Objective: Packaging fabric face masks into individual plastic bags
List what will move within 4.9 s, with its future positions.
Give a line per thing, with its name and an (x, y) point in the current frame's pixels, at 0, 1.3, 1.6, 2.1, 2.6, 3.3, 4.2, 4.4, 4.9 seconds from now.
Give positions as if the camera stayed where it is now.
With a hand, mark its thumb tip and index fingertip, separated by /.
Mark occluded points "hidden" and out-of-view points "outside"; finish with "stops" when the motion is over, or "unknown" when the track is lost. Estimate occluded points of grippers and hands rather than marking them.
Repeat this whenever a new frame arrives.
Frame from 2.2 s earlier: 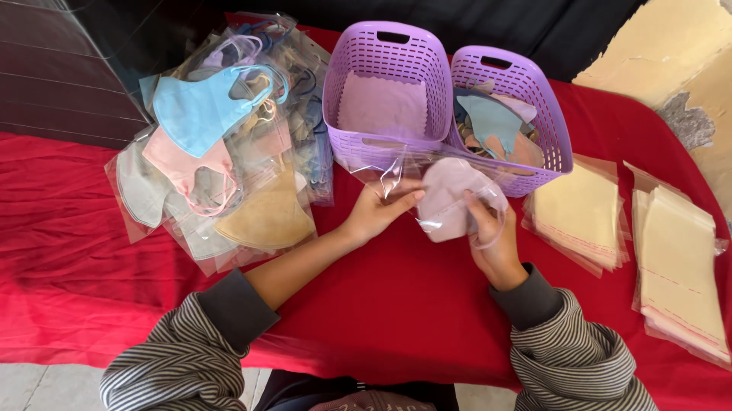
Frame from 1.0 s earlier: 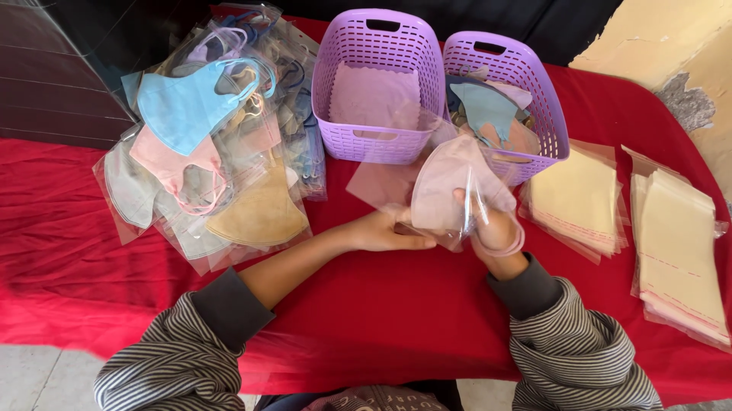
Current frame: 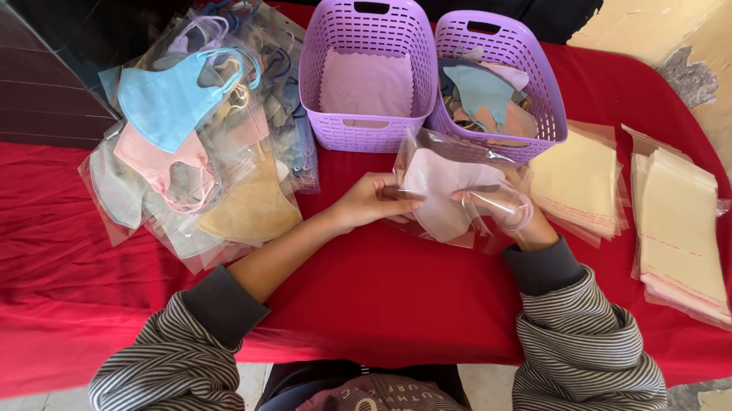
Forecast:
pale mauve face mask: (448, 192) (188, 106) (202, 109) (199, 106) (180, 112) stops
clear plastic bag: (457, 191) (197, 105) (207, 109) (204, 105) (189, 112) stops
light blue face mask: (482, 90) (482, 90) (482, 90) (482, 90) (482, 90) (473, 91) (476, 132) (468, 160) (433, 175)
clear plastic bag: hidden hidden (555, 173) (569, 161) (432, 160) (381, 142) (362, 127) (353, 124) (346, 120)
left hand: (418, 206)/(422, 193) (163, 107)/(99, 69) (198, 97)/(175, 87) (183, 73)/(166, 84) (426, 204)/(418, 169) (390, 164)/(389, 141) (375, 145)/(370, 130) (367, 140)/(362, 127) (373, 141)/(371, 130)
right hand: (435, 175)/(449, 157) (608, 132)/(606, 132) (557, 169)/(558, 164) (600, 155)/(600, 151) (434, 174)/(434, 175) (486, 106)/(488, 101) (502, 148)/(510, 132) (495, 179)/(504, 162) (458, 191)/(462, 174)

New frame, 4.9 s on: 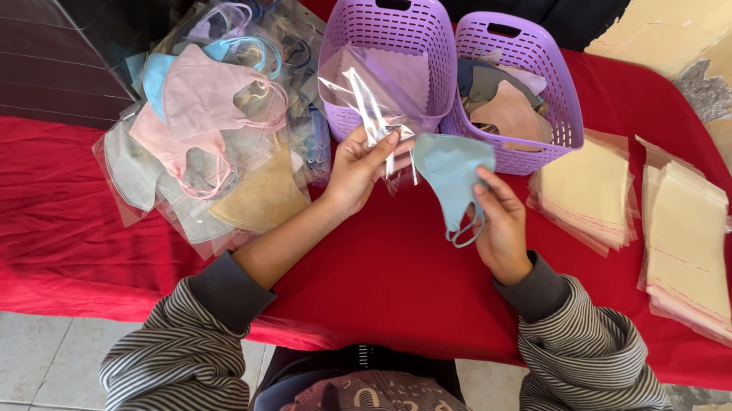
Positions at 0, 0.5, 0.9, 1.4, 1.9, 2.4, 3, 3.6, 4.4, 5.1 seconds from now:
light blue face mask: (453, 171) (451, 170) (446, 166) (443, 176) (430, 193) (439, 185) (435, 191) (422, 157) (152, 120) (173, 119)
clear plastic bag: (372, 111) (377, 125) (393, 118) (409, 138) (412, 185) (422, 183) (443, 188) (427, 153) (158, 120) (178, 122)
clear plastic bag: hidden hidden hidden hidden hidden hidden hidden hidden (574, 178) (610, 135)
left hand: (398, 133)/(395, 122) (403, 145)/(410, 133) (412, 161)/(423, 140) (429, 195)/(439, 183) (440, 238)/(452, 227) (400, 243)/(419, 196) (412, 193)/(419, 161) (394, 153)/(395, 125) (218, 77)/(201, 65) (237, 41)/(232, 39)
right hand: (477, 190)/(482, 172) (469, 194)/(473, 176) (464, 193)/(484, 163) (467, 193)/(501, 161) (457, 193)/(507, 171) (473, 189)/(485, 164) (464, 192)/(495, 156) (496, 173)/(515, 147) (559, 172)/(571, 174) (632, 149)/(627, 156)

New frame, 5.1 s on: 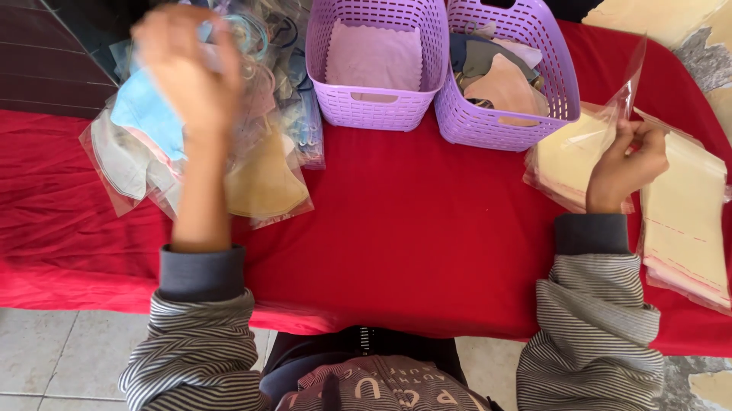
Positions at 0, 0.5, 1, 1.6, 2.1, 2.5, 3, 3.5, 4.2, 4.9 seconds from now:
peach pink face mask: (503, 87) (503, 87) (503, 87) (549, 86) (478, 151) (477, 160) (458, 163) (434, 141) (440, 156) (440, 151)
clear plastic bag: (609, 108) (422, 127) (410, 110) (380, 97) (388, 104) (406, 114) (436, 147) (413, 130) (428, 139) (445, 151)
left hand: (213, 19)/(209, 17) (425, 159)/(426, 144) (405, 136)/(415, 132) (378, 109)/(384, 102) (391, 112)/(396, 106) (390, 116)/(394, 111) (418, 162)/(419, 155) (403, 143)/(409, 139) (426, 191)/(435, 174) (418, 164)/(419, 150)
right hand: (631, 122)/(626, 129) (426, 159)/(429, 159) (518, 99)/(530, 95) (593, 70)/(618, 55) (514, 127)/(522, 123) (511, 133)/(522, 130) (498, 136)/(510, 131) (476, 142)/(483, 142) (456, 147)/(477, 133) (449, 142)/(459, 140)

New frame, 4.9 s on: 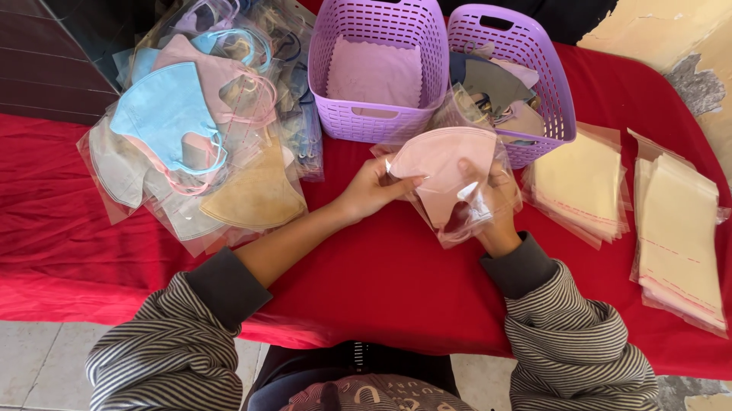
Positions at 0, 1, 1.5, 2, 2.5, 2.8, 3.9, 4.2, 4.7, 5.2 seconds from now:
peach pink face mask: (444, 168) (423, 185) (207, 91) (193, 108) (159, 115) stops
clear plastic bag: (448, 168) (441, 183) (213, 94) (196, 113) (165, 120) stops
grey face mask: (494, 82) (494, 82) (494, 82) (494, 82) (494, 82) (494, 82) (494, 82) (466, 80) (466, 89) (519, 69)
clear plastic bag: hidden hidden hidden (565, 170) (611, 128) (543, 114) (400, 138) (398, 137) (394, 135) (396, 131)
left hand: (421, 180)/(422, 166) (406, 174)/(409, 164) (149, 83)/(141, 44) (189, 62)/(180, 68) (178, 29)/(179, 30) (400, 153)/(399, 142) (392, 142)/(400, 134) (391, 142)/(399, 135) (387, 144)/(395, 134) (384, 139)/(395, 132)
right hand: (452, 159)/(462, 157) (463, 159)/(458, 165) (579, 128)/(578, 136) (545, 162)/(561, 166) (618, 143)/(618, 153) (544, 141)/(540, 139) (494, 93)/(500, 82) (470, 117)/(481, 89) (513, 117)/(487, 107) (556, 68)/(575, 53)

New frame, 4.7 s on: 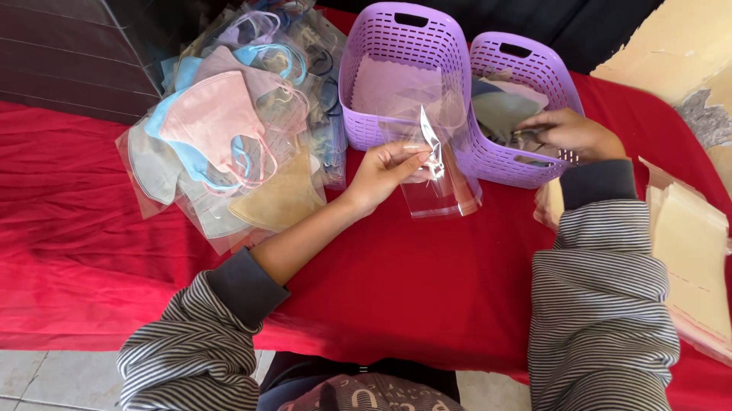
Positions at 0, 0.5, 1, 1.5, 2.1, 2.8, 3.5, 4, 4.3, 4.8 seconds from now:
grey face mask: (507, 112) (560, 96) (518, 170) (495, 181) (472, 187) (474, 193) (471, 200) (462, 215) (461, 215) (460, 206)
clear plastic bag: (430, 151) (434, 147) (416, 122) (413, 122) (442, 146) (457, 176) (473, 193) (470, 213) (469, 216) (474, 207)
left hand: (423, 158)/(430, 149) (422, 154)/(432, 148) (398, 129)/(406, 122) (399, 130)/(406, 123) (423, 153)/(428, 146) (458, 201)/(461, 189) (436, 178)/(436, 169) (440, 211)/(439, 194) (443, 220)/(445, 206) (449, 210)/(448, 193)
right hand: (539, 140)/(513, 129) (585, 96)/(604, 83) (535, 182)/(545, 175) (506, 198)/(516, 194) (489, 199)/(495, 194) (498, 196)/(526, 201) (484, 195)/(490, 191) (466, 214)/(479, 201) (450, 216)/(465, 202) (454, 218)/(466, 205)

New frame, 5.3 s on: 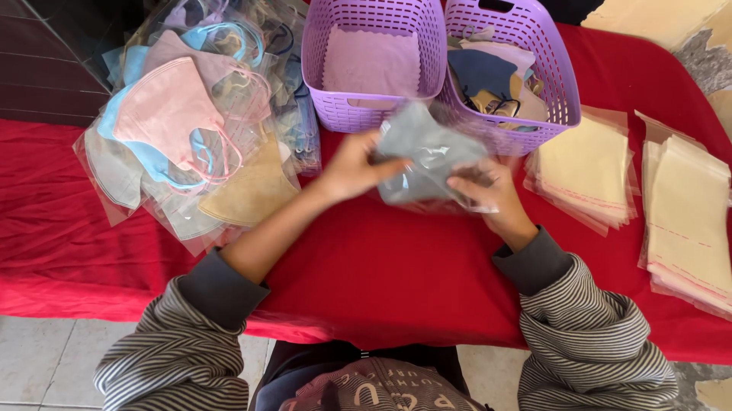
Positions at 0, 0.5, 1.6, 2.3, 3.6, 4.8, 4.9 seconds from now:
grey face mask: (426, 154) (156, 40) (160, 49) (141, 68) stops
clear plastic bag: (440, 158) (164, 44) (166, 49) (147, 66) stops
navy blue face mask: (480, 72) (480, 72) (480, 72) (480, 72) (475, 75) (506, 104) (495, 113)
clear plastic bag: hidden hidden (574, 159) (632, 98) (410, 130) (383, 100) (381, 98)
left hand: (411, 165)/(410, 145) (149, 63)/(84, 29) (243, 75)/(228, 37) (225, 46)/(218, 17) (398, 156)/(396, 115) (374, 124)/(362, 91) (371, 120)/(359, 90)
right hand: (446, 184)/(454, 173) (593, 120)/(593, 123) (563, 148)/(571, 147) (648, 122)/(626, 124) (479, 88)/(497, 89) (537, 130)/(535, 116) (520, 139)/(528, 119)

